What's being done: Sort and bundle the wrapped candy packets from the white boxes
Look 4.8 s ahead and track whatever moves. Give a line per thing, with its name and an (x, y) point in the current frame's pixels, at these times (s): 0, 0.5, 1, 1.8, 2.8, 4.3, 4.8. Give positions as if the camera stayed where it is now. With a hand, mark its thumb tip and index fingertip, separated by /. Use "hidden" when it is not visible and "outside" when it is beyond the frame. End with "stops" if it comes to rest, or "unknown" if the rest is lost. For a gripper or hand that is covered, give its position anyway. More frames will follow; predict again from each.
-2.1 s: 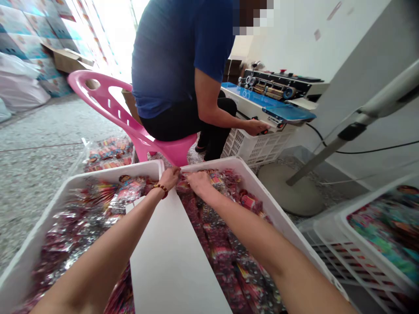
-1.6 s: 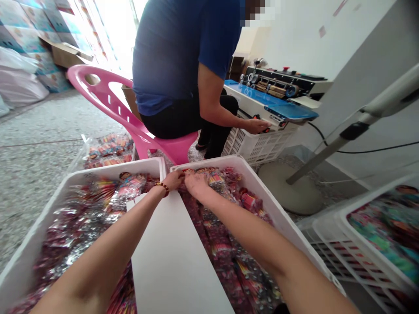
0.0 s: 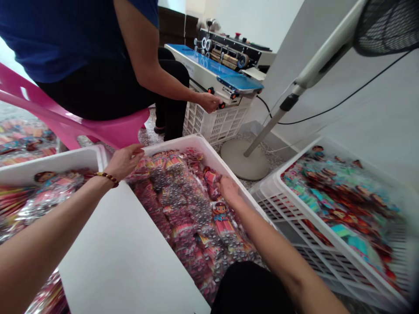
bundle of pink candy packets: hidden hidden hidden hidden (194, 151) (208, 165) (209, 171)
right hand: (218, 184)/(222, 181) (215, 178)/(216, 176) (199, 150)/(196, 148) (197, 147)/(196, 150) (197, 129)/(199, 139) (221, 147)/(219, 150) (214, 151)/(215, 151)

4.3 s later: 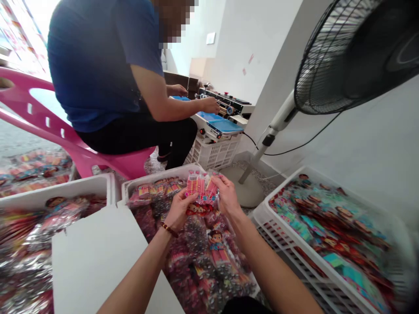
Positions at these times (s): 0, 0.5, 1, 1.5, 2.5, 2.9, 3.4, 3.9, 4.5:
bundle of pink candy packets: (202, 191) (203, 196) (203, 194) (199, 198) (205, 227) (199, 179) (152, 181) (147, 188) (142, 194)
left hand: (200, 193)/(198, 190) (201, 197)/(202, 194) (200, 194)/(200, 192) (200, 196)/(200, 198) (203, 228)/(208, 226) (173, 179)/(173, 179) (147, 195)/(147, 189) (143, 190)/(142, 184) (147, 187)/(149, 188)
right hand: (212, 177)/(212, 179) (207, 180)/(208, 179) (208, 179)/(209, 180) (204, 177)/(202, 180) (215, 223)/(204, 207) (208, 182)/(207, 178) (163, 178)/(158, 176) (157, 184)/(151, 182) (150, 192)/(141, 190)

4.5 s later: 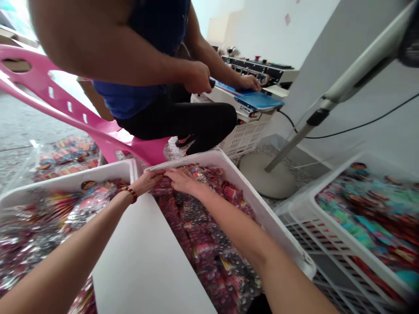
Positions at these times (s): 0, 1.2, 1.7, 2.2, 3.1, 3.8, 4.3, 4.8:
bundle of pink and yellow cartoon candy packets: hidden hidden hidden hidden (214, 164) (225, 183) (233, 196) (234, 199)
left hand: (169, 176)/(171, 175) (168, 171)/(165, 167) (168, 170)/(166, 167) (169, 170)/(167, 169) (169, 171)/(168, 171) (235, 191)/(226, 177) (241, 201)/(231, 190) (237, 198)/(227, 186)
right hand: (172, 180)/(163, 177) (221, 167)/(218, 164) (219, 168)/(216, 165) (214, 166)/(215, 166) (220, 158)/(219, 161) (237, 168)/(235, 174) (241, 192)/(244, 184) (244, 194)/(246, 193)

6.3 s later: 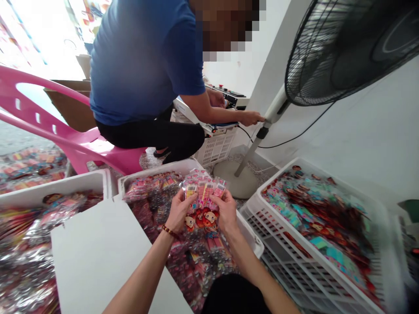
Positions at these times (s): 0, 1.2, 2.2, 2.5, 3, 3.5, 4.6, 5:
bundle of pink and yellow cartoon candy packets: (202, 202) (203, 203) (200, 208) (201, 207) (202, 208) (202, 208) (199, 211) (198, 212)
left hand: (198, 194)/(196, 189) (195, 194)/(195, 191) (197, 198)/(192, 193) (198, 199)/(194, 195) (193, 196)/(191, 194) (199, 198)/(198, 196) (194, 195)/(191, 196) (193, 194)/(190, 193)
right hand: (212, 195)/(217, 193) (213, 197)/(215, 189) (209, 204)/(211, 195) (209, 202)/(212, 193) (222, 199)/(224, 193) (211, 197)/(213, 191) (204, 202)/(207, 195) (204, 203)/(206, 196)

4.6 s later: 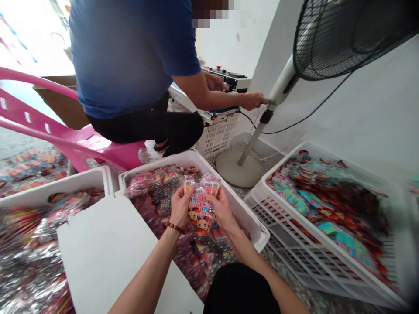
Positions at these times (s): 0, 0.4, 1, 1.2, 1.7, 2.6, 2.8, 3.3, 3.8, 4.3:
bundle of pink and yellow cartoon candy packets: (201, 203) (200, 204) (201, 200) (205, 198) (208, 200) (208, 201) (210, 201) (213, 202) (214, 200) (211, 202)
left hand: (194, 188)/(193, 189) (194, 186)/(190, 185) (192, 185)/(191, 185) (201, 191)/(196, 189) (205, 191)/(202, 194) (203, 190)/(199, 194) (208, 195)/(202, 195) (210, 196)/(204, 195) (213, 198)/(206, 195) (211, 197)/(206, 191)
right hand: (205, 194)/(209, 186) (206, 195)/(207, 188) (209, 195)/(213, 187) (211, 193)/(217, 185) (208, 195)/(215, 186) (209, 196)/(215, 187) (210, 195)/(217, 186) (213, 194)/(220, 187) (215, 193)/(222, 187) (217, 192)/(220, 186)

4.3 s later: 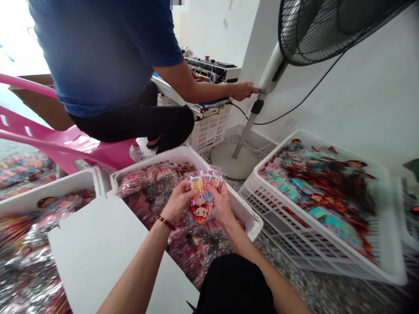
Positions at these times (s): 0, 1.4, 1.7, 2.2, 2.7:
bundle of pink and yellow cartoon candy packets: (203, 195) (200, 199) (202, 204) (197, 201) (199, 201)
left hand: (202, 191)/(198, 185) (201, 193)/(192, 181) (208, 202)/(204, 190) (204, 199)/(200, 189) (206, 201)/(201, 191)
right hand: (208, 185)/(213, 179) (204, 190)/(202, 184) (207, 193)/(204, 188) (200, 190)/(199, 182) (201, 190)/(200, 184)

